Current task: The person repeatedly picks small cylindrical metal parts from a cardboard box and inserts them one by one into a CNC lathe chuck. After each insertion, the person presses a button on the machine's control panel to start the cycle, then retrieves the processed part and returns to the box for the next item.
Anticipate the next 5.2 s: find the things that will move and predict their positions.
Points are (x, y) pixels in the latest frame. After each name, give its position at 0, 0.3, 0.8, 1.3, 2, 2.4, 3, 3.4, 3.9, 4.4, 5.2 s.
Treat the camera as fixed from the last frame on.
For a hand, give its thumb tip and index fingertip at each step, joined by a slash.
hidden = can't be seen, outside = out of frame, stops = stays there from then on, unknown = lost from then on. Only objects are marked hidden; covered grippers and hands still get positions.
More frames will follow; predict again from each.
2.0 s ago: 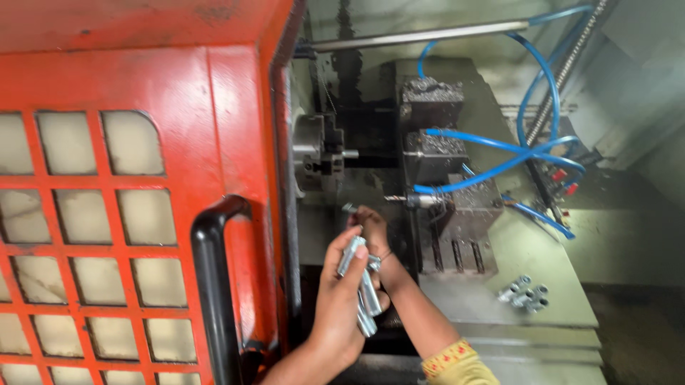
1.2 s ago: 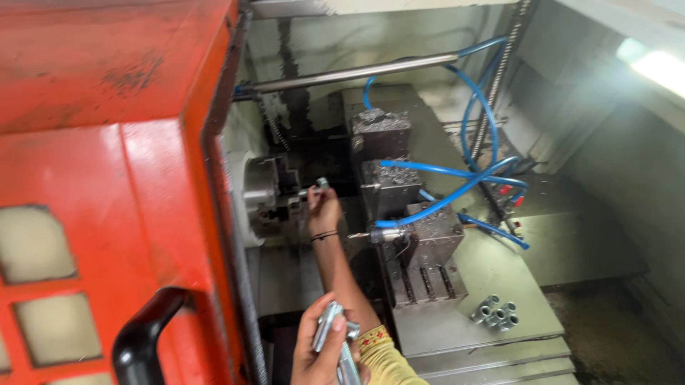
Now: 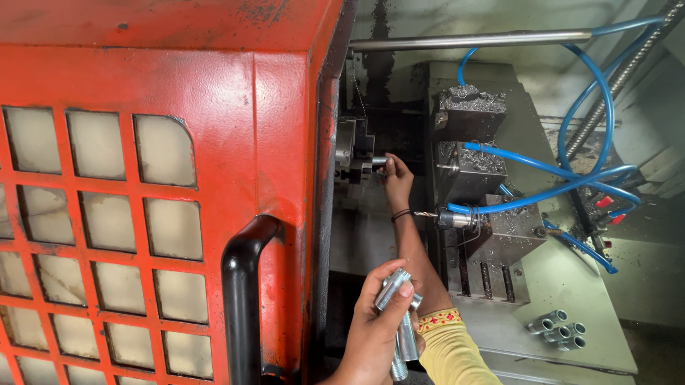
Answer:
right hand: (389, 157)/(384, 152) (387, 157)/(384, 150) (389, 160)/(386, 151) (388, 163)/(386, 153) (391, 157)/(385, 161) (388, 157)/(382, 165) (387, 149)/(382, 170) (386, 148)/(384, 171) (384, 160)/(380, 158) stops

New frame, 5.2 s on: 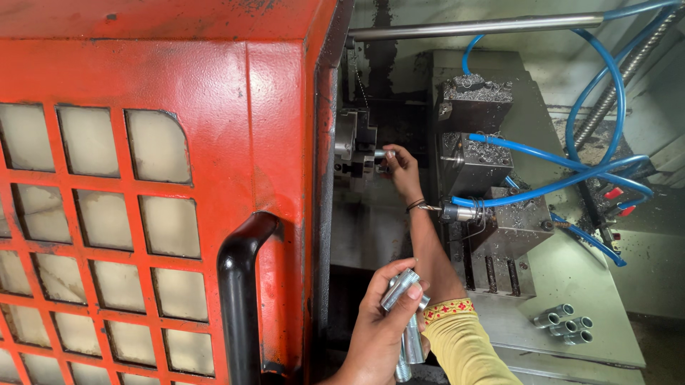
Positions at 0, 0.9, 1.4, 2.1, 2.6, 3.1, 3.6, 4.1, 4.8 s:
bunch of silver metal sleeves: (407, 319) (396, 317) (379, 310) (386, 316) (370, 316) (401, 330) (434, 344) (433, 354) (407, 325)
silver metal sleeve: (382, 154) (375, 204) (539, 346) (593, 337) stops
silver metal sleeve: hidden hidden (514, 342) hidden hidden outside hidden hidden hidden
silver metal sleeve: hidden hidden hidden hidden hidden hidden hidden (440, 319) (390, 167)
left hand: (418, 286)/(414, 266) (403, 283)/(400, 260) (385, 280)/(388, 253) (397, 284)/(398, 258) (378, 289)/(382, 261) unknown
right hand: (386, 153)/(383, 149) (382, 204)/(381, 199) (528, 347)/(526, 338) (599, 342)/(607, 314) outside outside (482, 338)/(478, 301) (460, 321)/(440, 297) (393, 169)/(392, 166)

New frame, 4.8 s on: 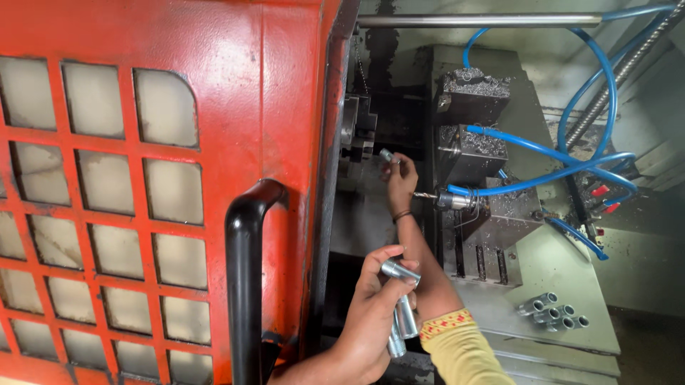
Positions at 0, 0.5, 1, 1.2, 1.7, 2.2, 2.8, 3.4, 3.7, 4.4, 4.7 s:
bunch of silver metal sleeves: (401, 305) (400, 308) (401, 311) (401, 312) (410, 316) (414, 312) (396, 303) (389, 375) outside outside outside
silver metal sleeve: (389, 157) (383, 144) stops
left hand: (411, 281)/(403, 254) (410, 287)/(403, 257) (411, 289)/(404, 260) (411, 290)/(405, 261) (421, 299)/(414, 267) (425, 303)/(419, 270) (409, 277)/(408, 247) (411, 358)/(426, 345) outside outside outside
right hand: (390, 160)/(390, 157) (389, 146)/(387, 139) (385, 142)/(382, 137) (383, 144)/(383, 134) (383, 137)/(384, 150) (379, 146)/(379, 138) (373, 229)/(387, 213) outside outside outside outside

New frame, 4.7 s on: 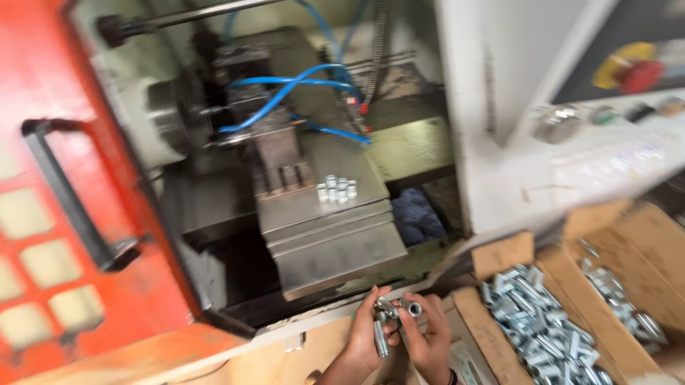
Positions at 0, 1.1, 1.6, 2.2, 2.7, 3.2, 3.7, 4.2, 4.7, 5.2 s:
bunch of silver metal sleeves: (383, 324) (335, 313) (332, 316) (306, 318) (288, 304) (265, 264) (266, 201) (228, 233) (243, 275) (248, 318)
silver metal sleeve: (201, 114) (201, 114) (201, 114) (201, 114) (201, 114) (201, 114) (201, 114) (201, 114) (219, 162) (229, 172)
silver metal sleeve: (411, 308) hidden hidden hidden (301, 318) (330, 268) (250, 192) (230, 142) (244, 149) (261, 171)
left hand: (372, 290)/(387, 295) (328, 304)/(333, 290) (329, 307)/(338, 291) (308, 312)/(322, 294) (285, 285)/(298, 278) (267, 250)/(277, 244) (263, 191)/(272, 179) (234, 223)/(234, 212) (251, 262)/(252, 249) (259, 306)/(258, 290)
right hand: (401, 312)/(405, 297) (320, 314)/(322, 299) (317, 318)/(320, 307) (292, 322)/(294, 313) (298, 321)/(304, 311) (329, 277)/(337, 261) (259, 193)/(256, 186) (229, 132)/(229, 136) (252, 146)/(246, 146) (257, 172)/(263, 170)

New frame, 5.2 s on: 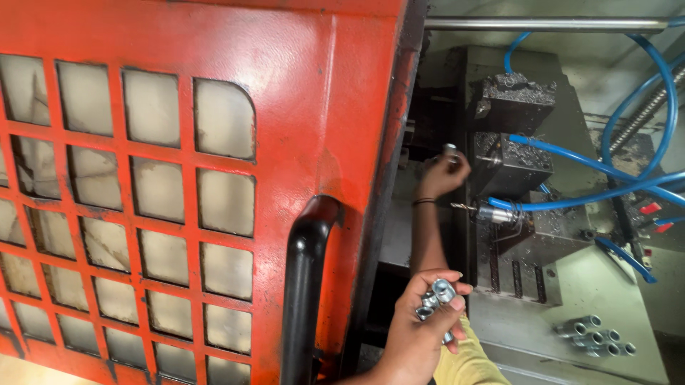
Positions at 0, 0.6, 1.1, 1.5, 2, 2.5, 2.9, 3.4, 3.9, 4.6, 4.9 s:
bunch of silver metal sleeves: (437, 303) (469, 289) (467, 279) (482, 271) (467, 267) (461, 267) (473, 294) outside outside outside outside
silver metal sleeve: (429, 138) (442, 158) hidden hidden hidden hidden outside outside hidden hidden hidden
silver metal sleeve: (451, 154) (433, 142) (428, 138) stops
left hand: (458, 299)/(455, 281) (494, 284)/(488, 268) (487, 274)/(484, 259) (504, 268)/(496, 251) (489, 263)/(483, 247) (478, 259)/(476, 237) (489, 272)/(492, 257) outside outside outside outside
right hand: (447, 153)/(452, 153) (442, 143)/(439, 136) (440, 134)/(434, 140) (443, 128)/(440, 133) (431, 132)/(433, 123) (414, 204)/(415, 187) outside outside outside outside outside

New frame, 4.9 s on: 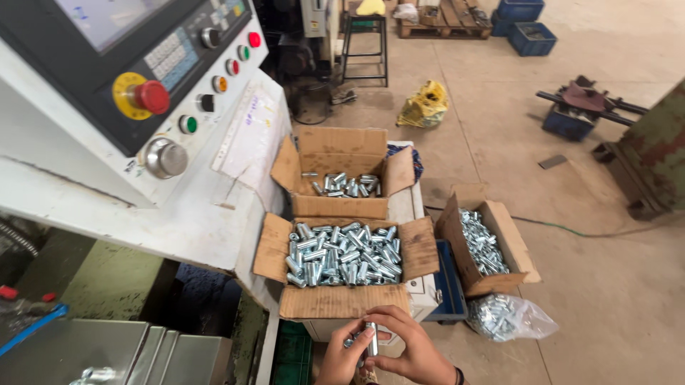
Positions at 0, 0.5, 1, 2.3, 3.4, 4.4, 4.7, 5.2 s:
bunch of silver metal sleeves: (353, 342) (355, 350) (383, 327) outside hidden hidden hidden hidden
silver metal sleeve: (371, 339) (374, 342) (410, 321) (289, 356) outside outside outside outside
left hand: (368, 331)/(376, 326) (369, 334)/(373, 326) (402, 319)/(404, 315) (289, 368)/(285, 364) outside outside outside outside
right hand: (368, 364)/(365, 318) (378, 368)/(374, 319) (417, 333)/(407, 313) (299, 361)/(283, 354) outside outside outside outside

